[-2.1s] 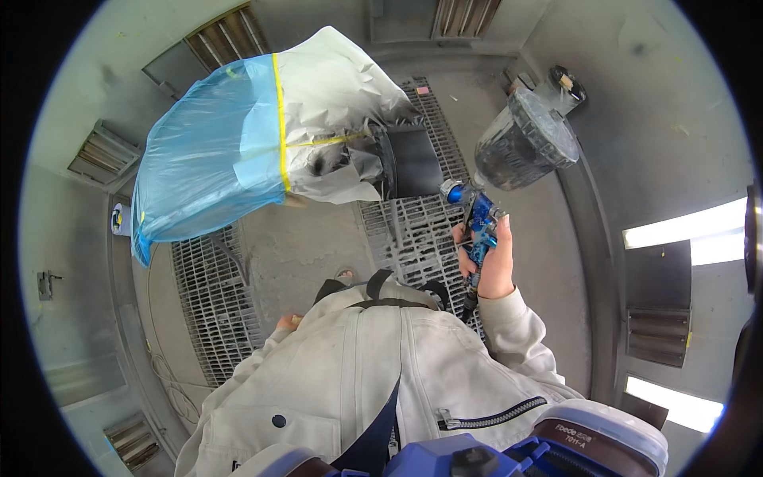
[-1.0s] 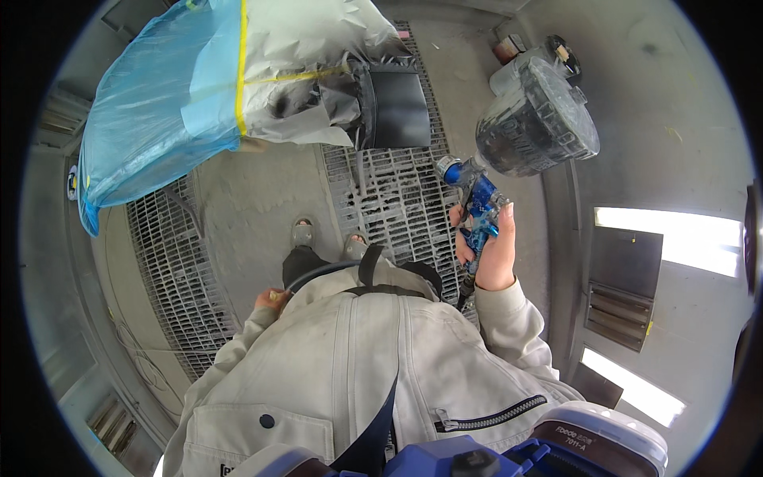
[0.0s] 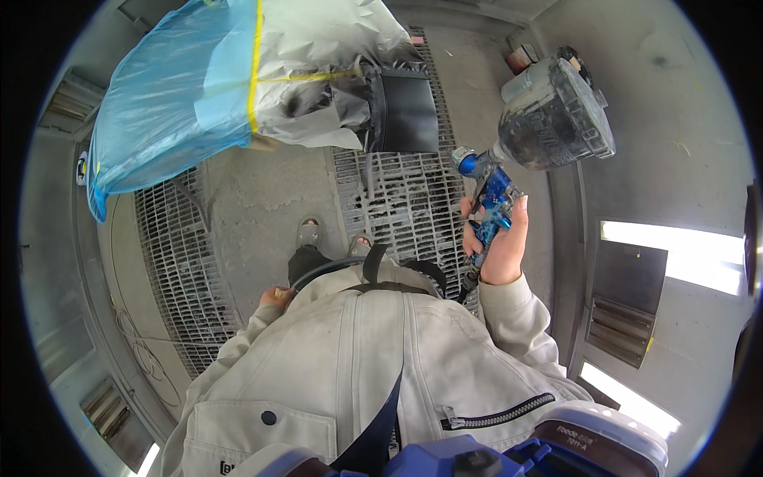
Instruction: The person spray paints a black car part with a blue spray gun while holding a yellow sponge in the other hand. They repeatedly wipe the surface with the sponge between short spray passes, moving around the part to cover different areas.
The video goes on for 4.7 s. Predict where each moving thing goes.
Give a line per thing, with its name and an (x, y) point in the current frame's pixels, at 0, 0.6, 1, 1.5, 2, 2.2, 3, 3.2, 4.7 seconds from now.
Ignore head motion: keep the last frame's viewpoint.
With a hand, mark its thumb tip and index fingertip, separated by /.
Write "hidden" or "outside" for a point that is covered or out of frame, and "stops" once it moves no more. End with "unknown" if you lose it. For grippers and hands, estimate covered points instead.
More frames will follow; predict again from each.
blue spray gun with paint cup: (491, 171) (497, 186) (485, 184) (487, 186) (482, 188) (487, 192) (477, 193) (477, 192) (454, 192)
dark air hose: (340, 262) (340, 262) (338, 258) (339, 256) (338, 257) (338, 256) (335, 261) (335, 260) (321, 245)
left hand: (295, 290)/(289, 293) (295, 290)/(287, 292) (295, 285)/(289, 287) (295, 284)/(288, 285) (293, 284)/(286, 287) (292, 285)/(286, 287) (290, 288)/(284, 291) (290, 288)/(284, 291) (256, 265)/(255, 260)
right hand: (527, 193)/(483, 208) (525, 210)/(478, 203) (515, 209)/(469, 202) (517, 211)/(468, 207) (513, 213)/(466, 208) (517, 218)/(468, 213) (510, 218)/(460, 216) (508, 217)/(459, 215) (483, 227)/(431, 226)

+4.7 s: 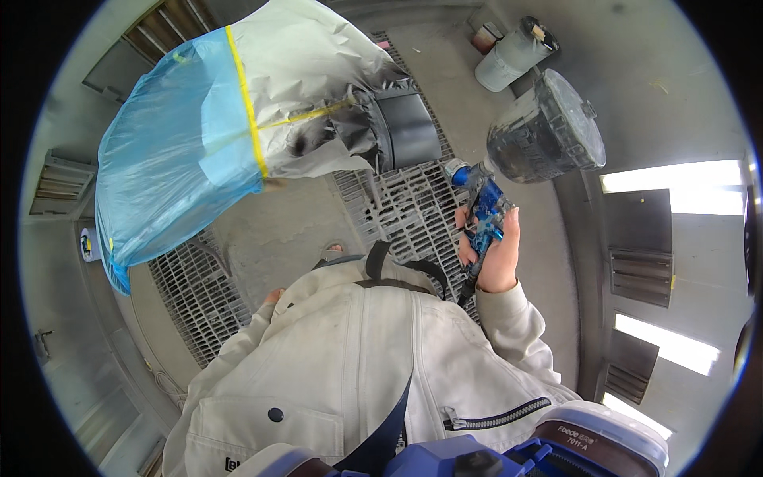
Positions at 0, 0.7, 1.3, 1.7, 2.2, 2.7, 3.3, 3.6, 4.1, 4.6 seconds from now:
blue spray gun with paint cup: (484, 180) (480, 143) (499, 159) (483, 192) (488, 169) (479, 181) (463, 199) (464, 215) (461, 230) (460, 232)
yellow wiping sponge cloth: hidden (281, 280) (279, 280) (302, 256) (420, 261) (373, 247) (334, 211) (331, 205) (344, 209) (353, 206)
dark air hose: (352, 258) (385, 270) (380, 281) (381, 298) (425, 309) (345, 191) (355, 226) (356, 233) (364, 232) (368, 232)
left hand: (293, 292)/(290, 288) (296, 282)/(292, 282) (293, 283)/(290, 282) (317, 261)/(322, 260) (443, 288)/(447, 278) (397, 243)/(403, 247) (349, 203)/(355, 193) (349, 200)/(353, 200) (359, 208)/(360, 203) (364, 202)/(366, 199)
right hand: (516, 205)/(470, 215) (522, 164)/(463, 177) (550, 198)/(477, 221) (527, 235)/(450, 226) (531, 205)/(464, 207) (514, 209)/(443, 199) (486, 223)/(420, 213) (488, 241)/(424, 220) (477, 253)/(440, 220) (477, 254)/(440, 221)

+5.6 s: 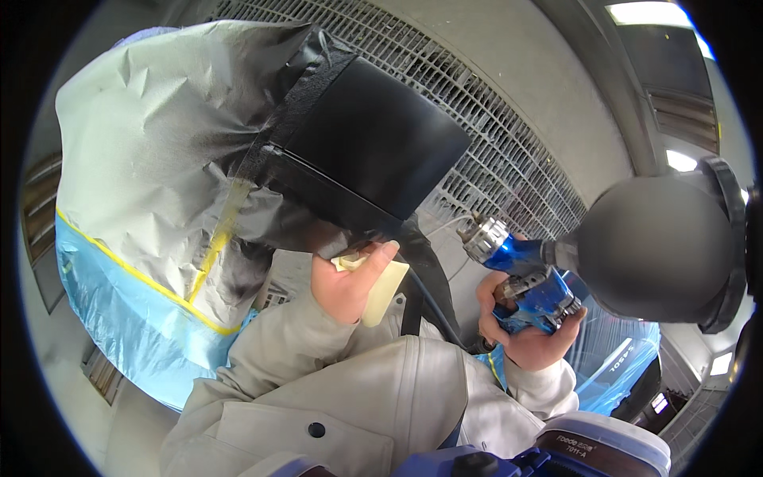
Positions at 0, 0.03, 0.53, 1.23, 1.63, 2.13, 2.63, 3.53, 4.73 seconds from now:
blue spray gun with paint cup: (542, 256) (541, 258) (521, 263) (517, 260) (560, 257) (703, 292) hidden hidden hidden
yellow wiping sponge cloth: (379, 284) (378, 286) (322, 349) (307, 197) (389, 342) (518, 334) (598, 296) hidden (413, 283)
dark air hose: (434, 304) (435, 307) (437, 325) (444, 337) (447, 395) (541, 442) (631, 400) (578, 228) (545, 209)
left hand: (388, 249)/(386, 243) (388, 250)/(386, 243) (350, 322)/(363, 290) (302, 201)/(340, 105) (420, 351)/(416, 344) (552, 362)/(561, 336) (624, 307)/(626, 290) (465, 245)/(457, 240) (424, 282)/(415, 282)
right hand: (591, 308)/(506, 245) (593, 308)/(505, 248) (581, 310)/(477, 291) (565, 303)/(469, 290) (601, 308)/(496, 304) (717, 331)/(631, 343) unknown

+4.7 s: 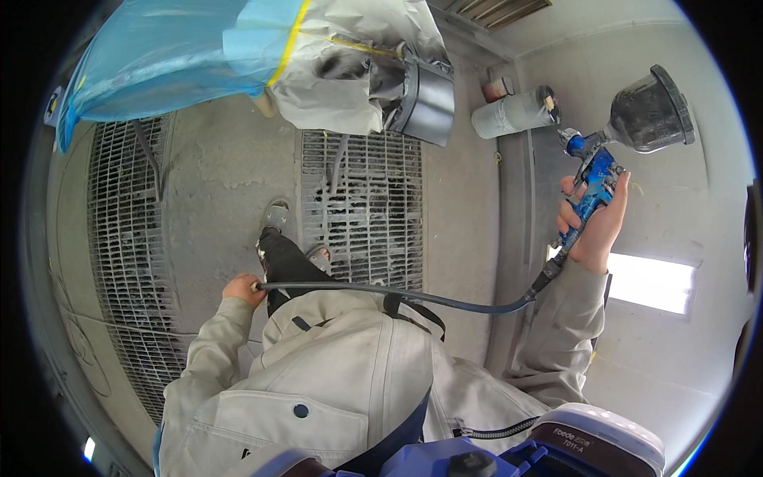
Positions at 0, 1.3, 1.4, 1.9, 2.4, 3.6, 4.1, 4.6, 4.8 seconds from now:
blue spray gun with paint cup: (600, 151) (548, 208) (556, 209) (539, 232) (497, 246) (525, 248) (538, 231) (541, 195) (529, 184)
yellow wiping sponge cloth: (255, 286) hidden hidden hidden hidden (223, 298) (215, 274) (255, 252) (278, 240)
dark air hose: (399, 293) (369, 298) (366, 298) (351, 297) (337, 295) (328, 284) (322, 273) (338, 261) (341, 271)
left hand: (264, 292)/(257, 287) (251, 295)/(243, 289) (250, 297)/(241, 291) (241, 295)/(231, 292) (237, 297)/(228, 294) (236, 287)/(224, 286) (228, 279)/(218, 276) (217, 243)/(216, 240) (222, 231)/(220, 227)
right hand: (626, 174)/(583, 178) (588, 236)/(533, 251) (592, 245)/(536, 249) (572, 265)/(513, 260) (539, 269)/(475, 276) (545, 281)/(504, 277) (559, 264)/(512, 254) (564, 229)/(512, 221) (559, 212)/(508, 213)

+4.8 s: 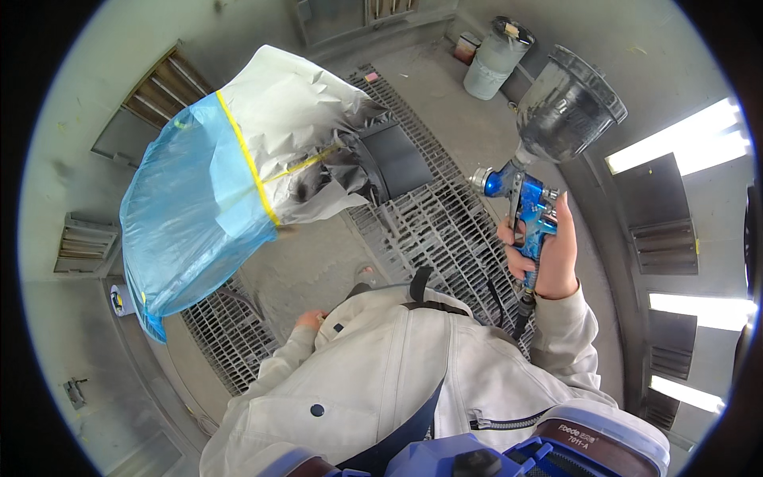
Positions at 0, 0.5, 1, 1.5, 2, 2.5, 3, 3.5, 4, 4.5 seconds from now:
blue spray gun with paint cup: (522, 184) (518, 158) (478, 161) (475, 179) (476, 189) (475, 190) (473, 194) (480, 192) (484, 182) (486, 167)
yellow wiping sponge cloth: (370, 316) (410, 262) (445, 279) (372, 243) (368, 235) (367, 230) (370, 228) (337, 237) (357, 256) (363, 250)
dark air hose: (441, 298) (445, 313) (433, 317) (414, 295) (415, 286) (409, 285) (409, 286) (429, 274) (461, 253) (477, 238)
left hand: (329, 320)/(326, 317) (428, 276)/(434, 267) (471, 284)/(478, 274) (364, 206)/(381, 204) (356, 203)/(364, 196) (357, 197)/(366, 185) (367, 193)/(377, 185) (339, 192)/(339, 207) (358, 220)/(360, 214) (357, 215)/(357, 209)
right hand: (565, 191)/(517, 225) (564, 182)/(511, 207) (526, 178)/(476, 211) (512, 192)/(470, 220) (468, 209)/(456, 210) (469, 210)/(452, 211) (469, 213)/(452, 213) (474, 211)/(460, 211) (484, 201)/(470, 201) (489, 189)/(475, 189)

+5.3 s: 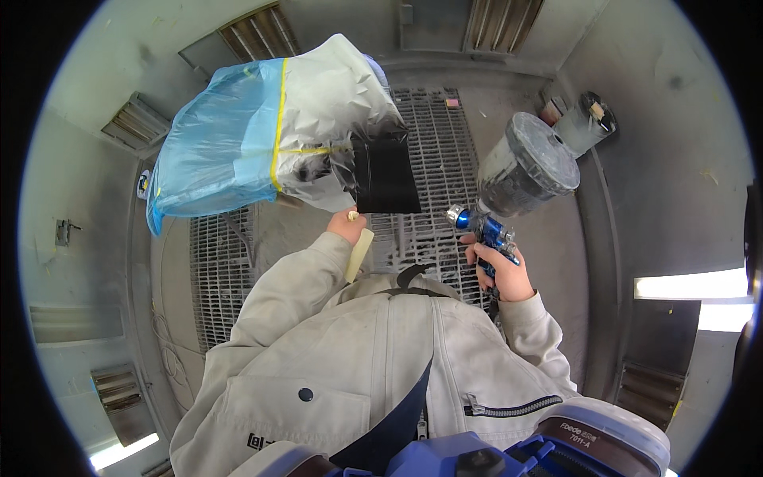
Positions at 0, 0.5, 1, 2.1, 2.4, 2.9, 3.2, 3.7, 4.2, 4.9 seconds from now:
blue spray gun with paint cup: (484, 222) (485, 228) (484, 234) (477, 233) (479, 232) (480, 238) (485, 236) (482, 247) (471, 233) (455, 223)
yellow wiping sponge cloth: (359, 252) (359, 259) (360, 259) (361, 261) (360, 261) (361, 262) (361, 262) (356, 262) (343, 258) (338, 256)
dark air hose: (453, 291) (453, 297) (454, 299) (450, 298) (449, 299) (450, 301) (449, 302) (449, 305) (425, 291) (393, 286)
left hand: (363, 218)/(366, 213) (366, 228)/(363, 207) (368, 230)/(360, 205) (370, 231)/(355, 205) (368, 232)/(352, 205) (372, 233)/(353, 207) (371, 233)/(353, 206) (366, 230)/(351, 206) (358, 229)/(359, 211) (360, 234)/(370, 219)
right hand: (479, 244)/(467, 241) (481, 255)/(469, 248) (480, 259)/(471, 251) (472, 261)/(464, 253) (475, 261)/(467, 252) (477, 268)/(467, 258) (481, 268)/(471, 259) (476, 274)/(468, 265) (463, 260)/(455, 252) (442, 248)/(435, 240)

